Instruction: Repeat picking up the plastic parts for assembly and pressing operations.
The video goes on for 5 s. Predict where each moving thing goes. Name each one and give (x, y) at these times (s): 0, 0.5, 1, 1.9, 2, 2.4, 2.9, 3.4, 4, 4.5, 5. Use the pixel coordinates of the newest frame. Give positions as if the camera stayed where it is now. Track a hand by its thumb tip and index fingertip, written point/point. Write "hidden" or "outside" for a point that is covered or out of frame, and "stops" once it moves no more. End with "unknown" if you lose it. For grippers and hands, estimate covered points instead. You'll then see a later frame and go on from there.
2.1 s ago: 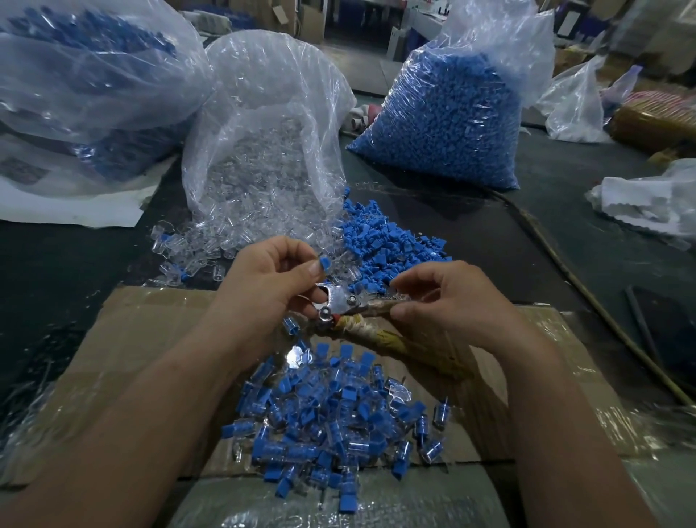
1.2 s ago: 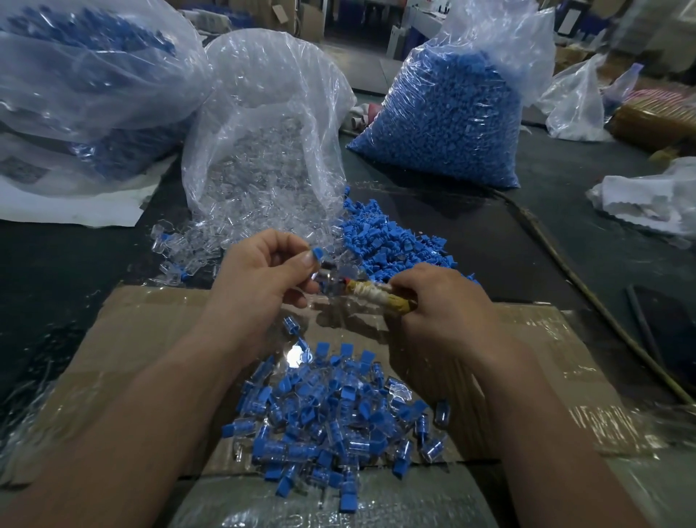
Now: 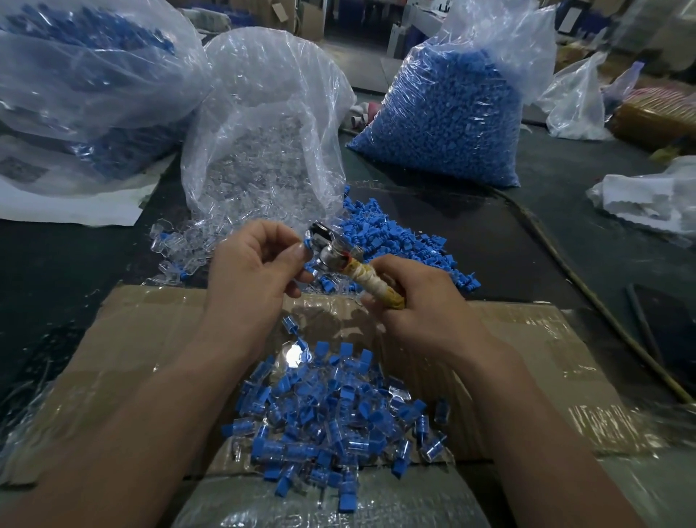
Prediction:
pliers with yellow taped handle: (359, 271) (358, 272) (363, 299) (359, 317) stops
assembled blue and clear plastic part: (308, 244) (306, 245) (340, 267) hidden hidden hidden hidden hidden hidden hidden hidden
clear plastic housing: hidden hidden hidden hidden hidden hidden (296, 287) (308, 264) (322, 268) (330, 272) (339, 278)
small blue plastic insert: hidden hidden hidden hidden hidden hidden hidden hidden (392, 256) (340, 276) (344, 277)
left hand: (299, 250)/(306, 246) (297, 249)/(303, 246) (330, 274)/(336, 268) (262, 254)/(263, 233) (256, 258)/(255, 230) (257, 271)/(265, 271) (296, 283)/(301, 276) (311, 269)/(314, 258) (318, 276)/(336, 257) (323, 272)/(327, 267) (345, 286)/(351, 273)
right hand: (356, 298)/(356, 281) (356, 299)/(353, 280) (366, 321)/(358, 294) (357, 348)/(354, 279) (355, 346)/(353, 279) (352, 320)/(350, 284) (353, 319)/(353, 284) (385, 268)/(377, 255) (391, 249)/(389, 248) (335, 282)/(338, 271) (332, 281)/(344, 269)

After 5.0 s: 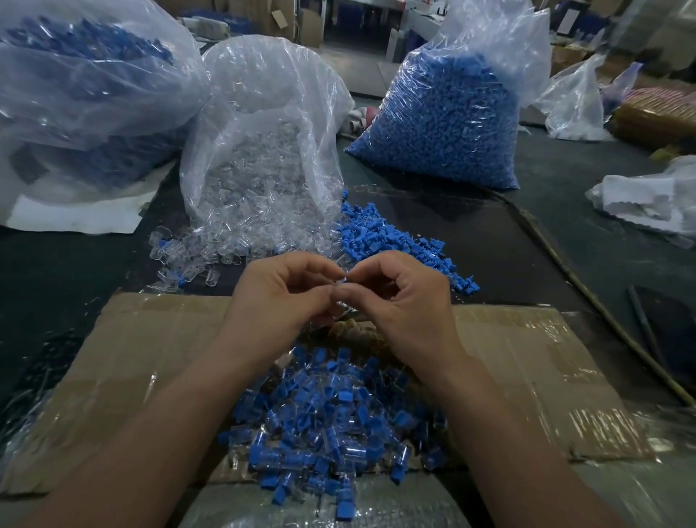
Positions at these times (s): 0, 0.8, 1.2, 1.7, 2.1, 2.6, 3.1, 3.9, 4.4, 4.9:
pliers with yellow taped handle: (353, 329) (353, 329) (353, 329) (353, 329) (360, 327) (359, 311) (360, 269) (363, 279) (360, 279) (380, 322)
clear plastic housing: (336, 284) (341, 291) (343, 297) (321, 268) (323, 271) (317, 263) (310, 251) (314, 251) (311, 250) (367, 312)
small blue plastic insert: (340, 283) (347, 290) (347, 297) (322, 265) (324, 268) (317, 260) (309, 248) (312, 250) (309, 249) (368, 312)
left hand: (342, 292)/(348, 279) (337, 302)/(343, 294) (345, 306)/(348, 299) (313, 275)/(318, 272) (317, 275)/(319, 272) (312, 267)/(312, 261) (301, 255)/(303, 250) (308, 259)/(313, 255) (305, 257)/(309, 254) (357, 319)/(365, 302)
right hand: (329, 287)/(340, 275) (338, 298)/(339, 263) (338, 304)/(339, 276) (383, 301)/(386, 278) (364, 362)/(361, 294) (376, 313)/(369, 303) (378, 300)/(369, 270) (375, 312)/(375, 301) (370, 311)/(362, 292) (355, 342)/(362, 308)

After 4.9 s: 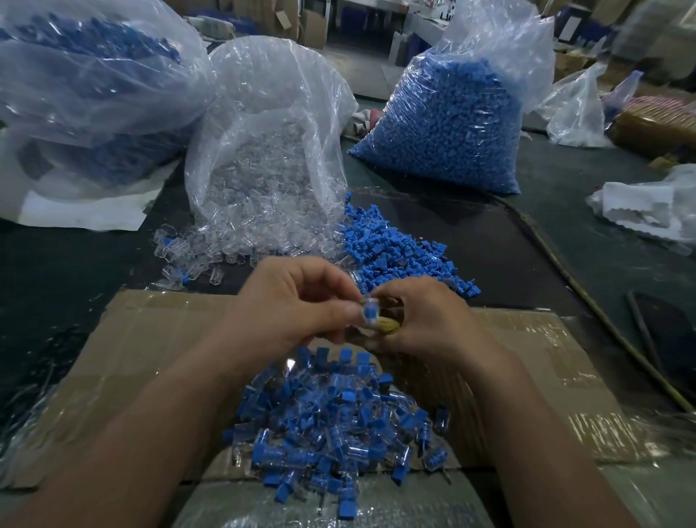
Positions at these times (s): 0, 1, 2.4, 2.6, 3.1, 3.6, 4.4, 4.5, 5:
pliers with yellow taped handle: (383, 322) (367, 322) (366, 328) stops
clear plastic housing: (370, 312) hidden (384, 371) stops
small blue plastic insert: (371, 312) hidden (383, 359) stops
clear plastic housing: hidden hidden (322, 269) (321, 268) (329, 281) (339, 285) (344, 291) (341, 289) (342, 285)
small blue plastic insert: hidden hidden hidden hidden (401, 254) (351, 272) (350, 290) (346, 288) (347, 284)
left hand: (362, 319)/(370, 302) (272, 278)/(276, 249) (324, 285)/(328, 259) (321, 283)/(324, 261) (323, 282)/(323, 272) (336, 289)/(333, 279) (349, 297)/(344, 287) (342, 294)/(341, 286) (341, 296)/(342, 281)
right hand: (357, 342)/(364, 308) (359, 345)/(363, 297) (373, 290)/(381, 298) (379, 293)/(382, 302) (398, 267)/(387, 246) (346, 286)/(345, 267) (337, 305)/(345, 283) (337, 309)/(338, 278) (346, 294)/(342, 254)

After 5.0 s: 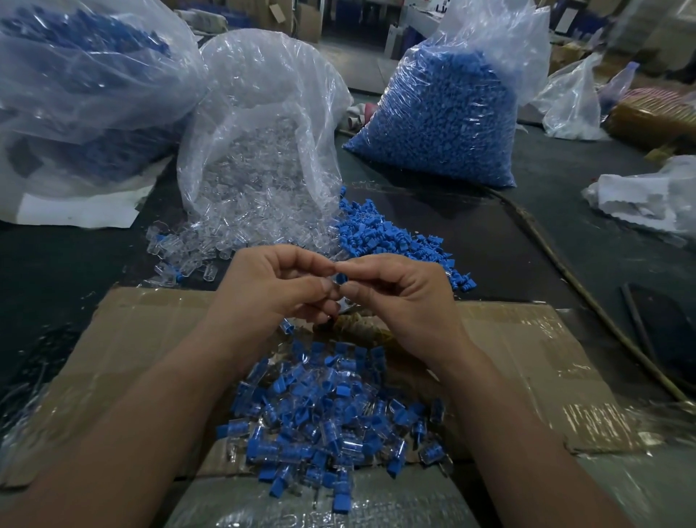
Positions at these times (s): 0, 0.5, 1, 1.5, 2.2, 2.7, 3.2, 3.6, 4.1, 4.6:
pliers with yellow taped handle: (357, 322) (357, 322) (357, 322) (357, 322) (364, 318) (373, 289) (361, 269) (359, 273) stops
clear plastic housing: (335, 280) (334, 284) (336, 287) (321, 271) (318, 269) (307, 259) (308, 251) (310, 250) (310, 254) (310, 257)
small blue plastic insert: (340, 279) (339, 283) (341, 287) (321, 268) (318, 266) (308, 256) (306, 249) (308, 249) (308, 253) (307, 256)
left hand: (335, 291)/(336, 276) (336, 288)/(332, 280) (337, 295)/(333, 286) (315, 277)/(316, 270) (311, 272)/(311, 267) (302, 261)/(305, 255) (299, 254)/(303, 246) (301, 254)/(305, 246) (302, 256)/(306, 252) (302, 257)/(308, 255)
right hand: (339, 289)/(335, 248) (333, 297)/(328, 259) (335, 296)/(332, 262) (375, 285)/(378, 277) (384, 344)/(366, 294) (395, 302)/(389, 288) (355, 292)/(366, 271) (354, 296)/(360, 281) (360, 300)/(365, 290) (361, 302)/(368, 295)

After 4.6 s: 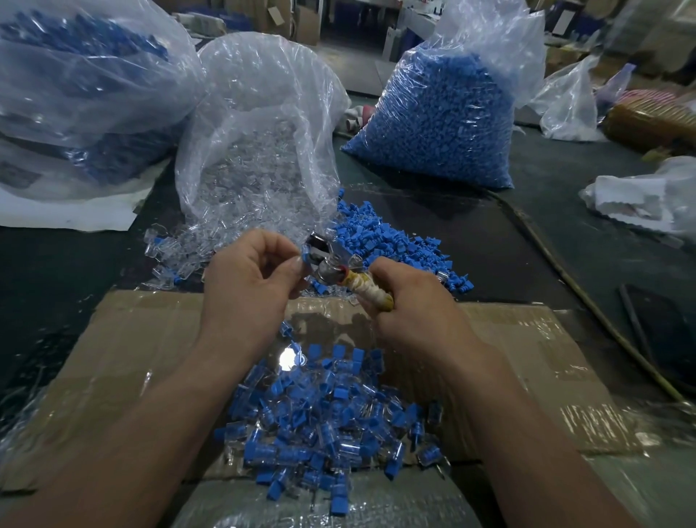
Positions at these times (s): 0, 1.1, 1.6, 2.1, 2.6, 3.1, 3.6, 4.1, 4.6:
pliers with yellow taped handle: (358, 281) (354, 278) (356, 278) (366, 282) (359, 307) (354, 313) (357, 314) stops
clear plastic housing: (308, 259) (304, 255) (304, 253) (337, 272) (377, 370) stops
small blue plastic insert: (306, 258) (301, 254) (302, 252) (338, 279) (378, 363) stops
left hand: (300, 260)/(306, 258) (299, 256)/(303, 252) (297, 258)/(304, 254) (331, 286)/(331, 278) (375, 364)/(389, 356) (272, 266)/(276, 245) (283, 279)/(288, 254) (285, 278)/(286, 265) (297, 266)/(309, 266)
right hand: (359, 304)/(366, 297) (353, 298)/(349, 273) (352, 297)/(350, 271) (362, 301)/(369, 277) (350, 334)/(357, 287) (347, 341)/(357, 291) (350, 348)/(358, 287) (348, 326)/(359, 285) (389, 267)/(389, 271)

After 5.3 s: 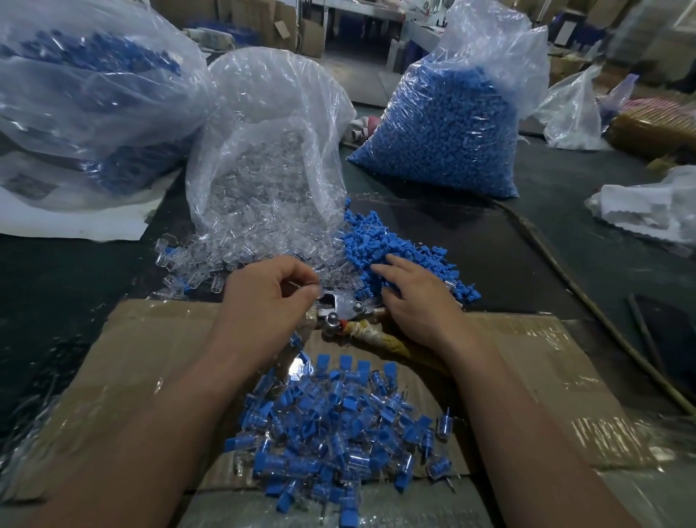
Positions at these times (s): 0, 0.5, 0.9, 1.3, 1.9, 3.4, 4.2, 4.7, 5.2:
clear plastic housing: (319, 285) (326, 288) (328, 289) (329, 290) (331, 291) (339, 290) (342, 301) (324, 280) (324, 280)
small blue plastic insert: hidden hidden hidden hidden (382, 270) (344, 290) (346, 301) (325, 276) (325, 276)
left hand: (319, 284)/(326, 286) (326, 289)/(332, 286) (326, 289)/(332, 288) (327, 290)/(335, 287) (327, 292)/(333, 292) (341, 294)/(340, 289) (344, 310)/(343, 301) (321, 287)/(322, 282) (320, 285)/(321, 280)
right hand: (380, 283)/(367, 255) (388, 280)/(382, 277) (390, 283)/(380, 283) (391, 286)/(374, 274) (379, 271)/(378, 265) (335, 301)/(334, 281) (340, 310)/(337, 275) (386, 305)/(390, 290) (373, 358)/(369, 299)

